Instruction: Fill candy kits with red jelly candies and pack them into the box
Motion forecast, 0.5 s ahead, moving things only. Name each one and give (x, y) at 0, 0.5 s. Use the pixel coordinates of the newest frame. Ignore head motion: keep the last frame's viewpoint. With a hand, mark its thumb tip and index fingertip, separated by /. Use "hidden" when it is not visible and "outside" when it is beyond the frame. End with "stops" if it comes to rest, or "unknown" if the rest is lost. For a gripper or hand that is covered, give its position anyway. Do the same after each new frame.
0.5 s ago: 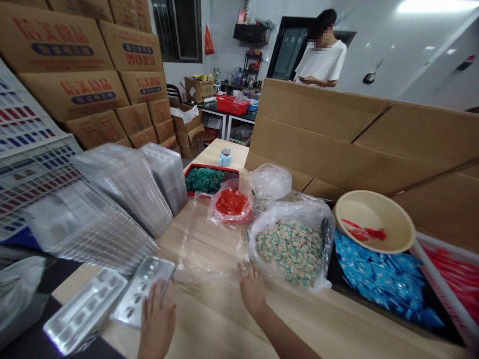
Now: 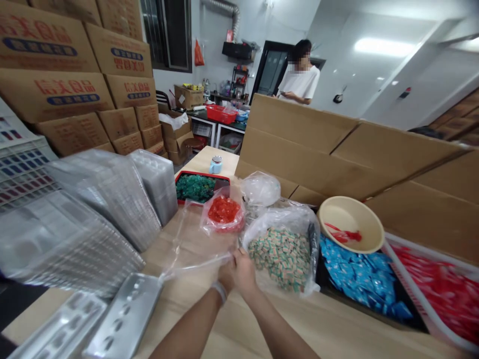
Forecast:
right hand: (236, 260)/(229, 258) (257, 295)/(253, 285)

